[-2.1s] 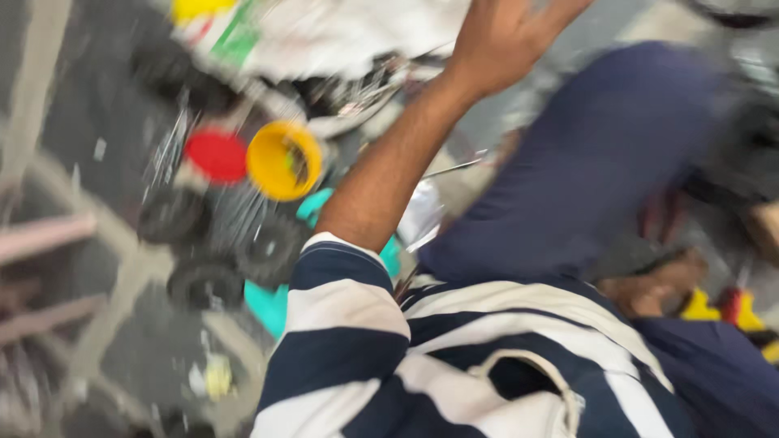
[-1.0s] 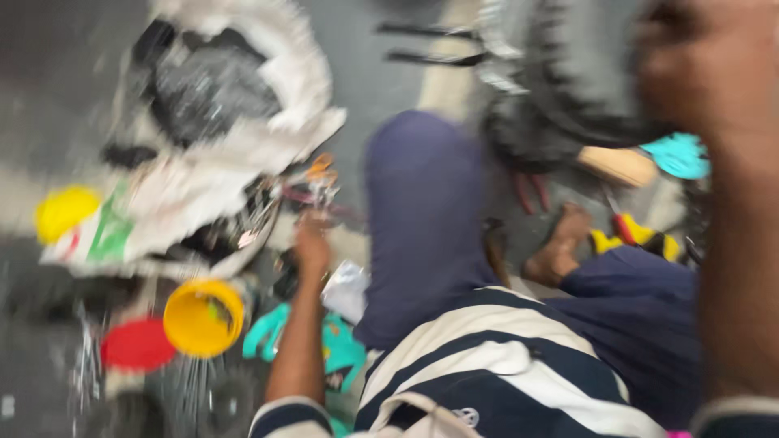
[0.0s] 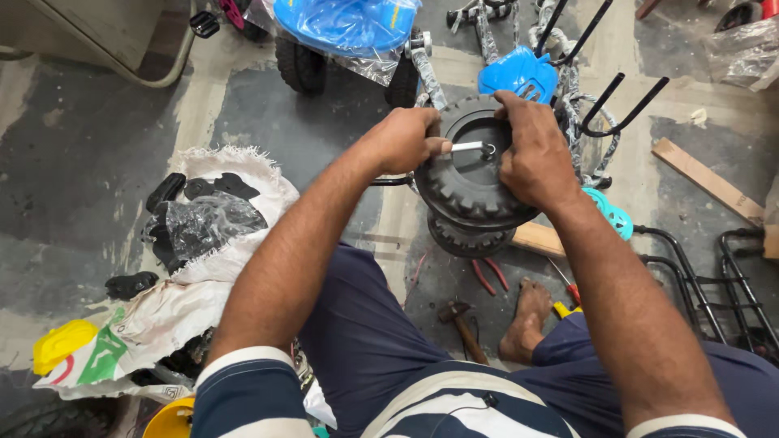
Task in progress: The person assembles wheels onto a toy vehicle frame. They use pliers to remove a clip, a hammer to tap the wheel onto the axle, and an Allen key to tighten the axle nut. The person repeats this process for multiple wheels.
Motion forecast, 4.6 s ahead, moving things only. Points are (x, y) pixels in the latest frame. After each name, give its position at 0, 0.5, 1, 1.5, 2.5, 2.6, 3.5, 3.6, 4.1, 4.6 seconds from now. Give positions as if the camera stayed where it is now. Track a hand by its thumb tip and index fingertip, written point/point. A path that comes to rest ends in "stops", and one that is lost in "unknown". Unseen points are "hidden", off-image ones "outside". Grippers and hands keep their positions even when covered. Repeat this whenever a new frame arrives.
silver ring wrench: (460, 147) (458, 151) (416, 112) (432, 134) (460, 150) (461, 153) (443, 164) (449, 159) (456, 157) (452, 148)
hammer with wooden handle: (464, 330) (464, 330) (464, 330) (464, 330) (464, 330) (464, 330) (457, 341) (458, 334) (470, 321) (500, 278)
left hand: (448, 150)/(430, 139) (446, 155)/(422, 160) (415, 104)/(421, 94) (431, 130)/(445, 117) (446, 154)/(425, 156) (446, 158)/(422, 161) (429, 168)/(400, 178) (436, 164)/(406, 174) (443, 160)/(414, 173) (440, 152)/(411, 169)
right hand: (516, 148)/(501, 95) (521, 143)/(500, 98) (522, 134)/(503, 101) (528, 139)/(509, 98) (527, 138)/(508, 107) (528, 138)/(516, 107) (447, 324)/(466, 309) (446, 320)/(465, 310) (449, 302)/(452, 282) (516, 304)/(507, 270)

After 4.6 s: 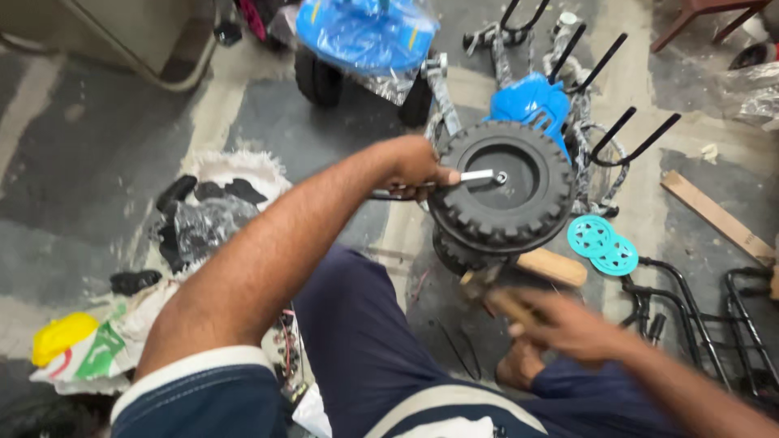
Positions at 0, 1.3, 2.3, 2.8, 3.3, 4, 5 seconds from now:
silver ring wrench: (469, 176) (473, 180) (474, 178) (343, 186) hidden hidden hidden
hammer with wooden handle: (511, 307) (584, 150) (546, 128) (519, 120) (507, 117) (528, 135) (550, 138)
left hand: (456, 178)/(426, 192) (467, 180)/(435, 191) (468, 182)/(439, 185) (328, 202)/(322, 219) (330, 308)/(325, 310) (485, 188)/(464, 133) (528, 194)/(522, 197)
right hand: (519, 335)/(508, 301) (566, 201)/(550, 154) (519, 182)/(559, 133) (523, 179)/(559, 131) (525, 181)/(559, 133) (537, 198)/(572, 144) (541, 201)/(576, 156)

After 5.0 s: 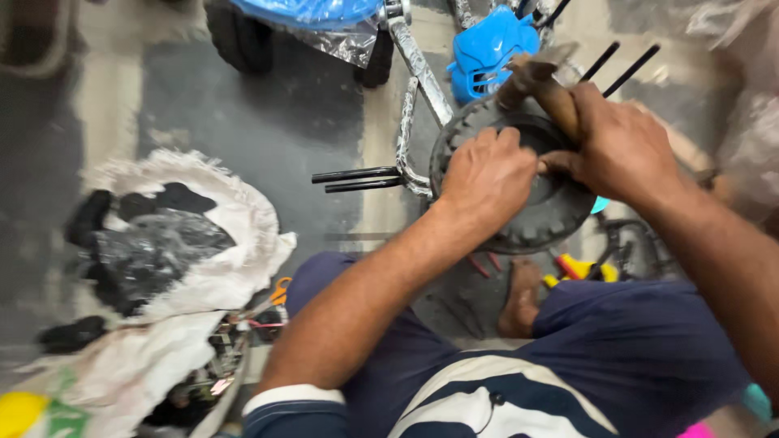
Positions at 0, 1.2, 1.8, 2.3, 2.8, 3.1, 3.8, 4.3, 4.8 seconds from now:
toy vehicle frame with two black wheels: (493, 170) (427, 193) (427, 195) (429, 194) (439, 196) (444, 199) (354, 230) (345, 242) (351, 255)
hammer with wooden handle: (554, 100) (549, 205) (556, 227) (546, 221) (552, 193) (560, 205) (612, 224) stops
left hand: (527, 165)/(520, 167) (368, 211)/(363, 216) (361, 223)/(349, 204) (375, 219)/(357, 198) (377, 225)/(370, 202) (379, 220)/(368, 211) (217, 243)/(228, 230) (197, 237)/(220, 246) (260, 263)/(223, 260)
right hand: (541, 164)/(577, 101) (510, 205)/(510, 206) (533, 208)/(546, 210) (531, 206)/(547, 199) (541, 193)/(552, 188) (527, 184)/(530, 183) (458, 242)/(437, 247) (471, 229)/(442, 243) (447, 261)/(435, 266)

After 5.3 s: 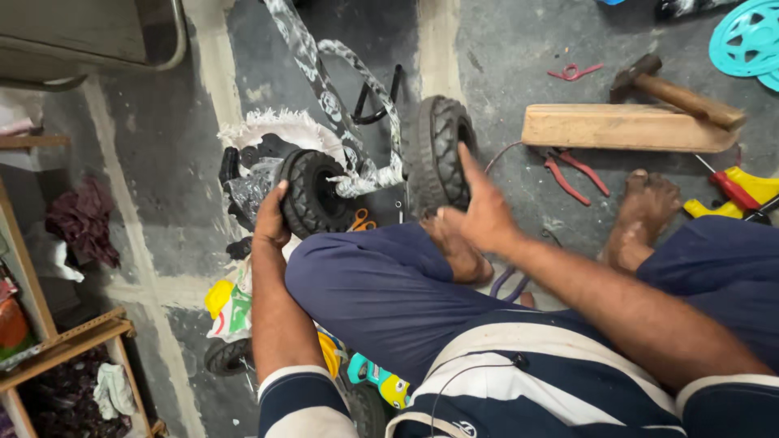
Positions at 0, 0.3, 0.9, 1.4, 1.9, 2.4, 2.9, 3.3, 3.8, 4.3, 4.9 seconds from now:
toy vehicle frame with two black wheels: (363, 158) (345, 160) (346, 160) (351, 163) (355, 161) (360, 164) (364, 168) (369, 170) (368, 166) stops
hammer with wooden handle: (674, 95) (674, 95) (674, 95) (674, 95) (674, 95) (674, 95) (653, 102) (643, 108) (490, 154) (647, 65) (648, 94)
left hand: (281, 185)/(295, 184) (269, 193)/(286, 192) (269, 195)/(286, 193) (275, 196)/(292, 196) (301, 195)/(317, 195) stops
right hand: (447, 212)/(467, 148) (425, 213)/(436, 158) (419, 212)/(419, 162) (420, 209)/(420, 159) (426, 210)/(425, 169) (442, 209)/(435, 178) (617, 106)/(628, 92) (634, 100)/(669, 115) (500, 163)/(498, 168) (540, 138)/(536, 149) (636, 92)/(605, 108)

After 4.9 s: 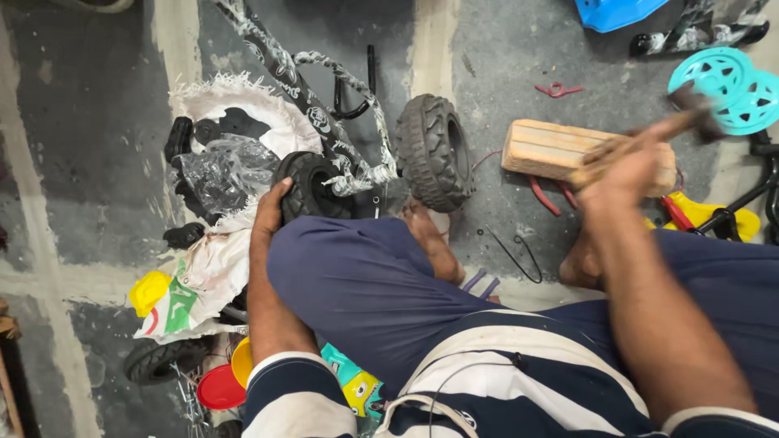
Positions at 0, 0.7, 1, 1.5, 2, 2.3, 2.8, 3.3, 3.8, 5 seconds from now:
toy vehicle frame with two black wheels: (353, 155) (363, 155) (364, 156) (360, 162) (364, 138) (384, 124) (437, 85) (475, 58) (469, 49) (450, 74)
hammer with wooden handle: (657, 134) (495, 208) (482, 224) stops
wooden block: (587, 157) (587, 157) (572, 152) (572, 138) (596, 113) stops
left hand: (285, 181)/(298, 183) (296, 181)/(291, 184) (271, 180)/(286, 185) (287, 218)/(286, 212) (283, 209)/(289, 202) (281, 168)/(275, 171) (346, 43)/(333, 39) (462, 27)/(450, 15) (462, 7)/outside (465, 45)/(450, 28)
right hand: (627, 126)/(597, 136) (496, 220)/(513, 212) (517, 181)/(532, 152) (547, 144)/(535, 123) (446, 159)/(493, 127) (460, 152)/(508, 117) (525, 105)/(525, 99) (553, 86)/(562, 90) (548, 79)/(563, 85) (477, 60)/(473, 17)

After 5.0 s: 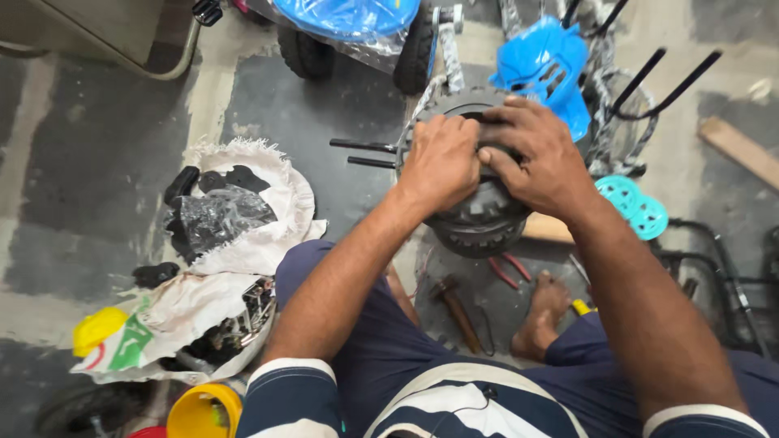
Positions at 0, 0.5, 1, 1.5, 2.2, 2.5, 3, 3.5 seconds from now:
toy vehicle frame with two black wheels: (469, 164) (447, 157) (449, 156) (462, 155) (461, 158) (467, 159) stops
left hand: (479, 151)/(472, 139) (448, 136)/(420, 84) (458, 142)/(446, 89) (478, 153)/(472, 137) (463, 144)/(467, 128) (469, 139)/(450, 85) (474, 138)/(454, 77) (473, 141)/(456, 86)
right hand: (491, 157)/(493, 132) (478, 145)/(471, 135) (494, 157)/(485, 142) (504, 159)/(494, 143) (495, 159)/(491, 146) (496, 159)/(490, 145) (498, 165)/(489, 147) (497, 170)/(487, 155)

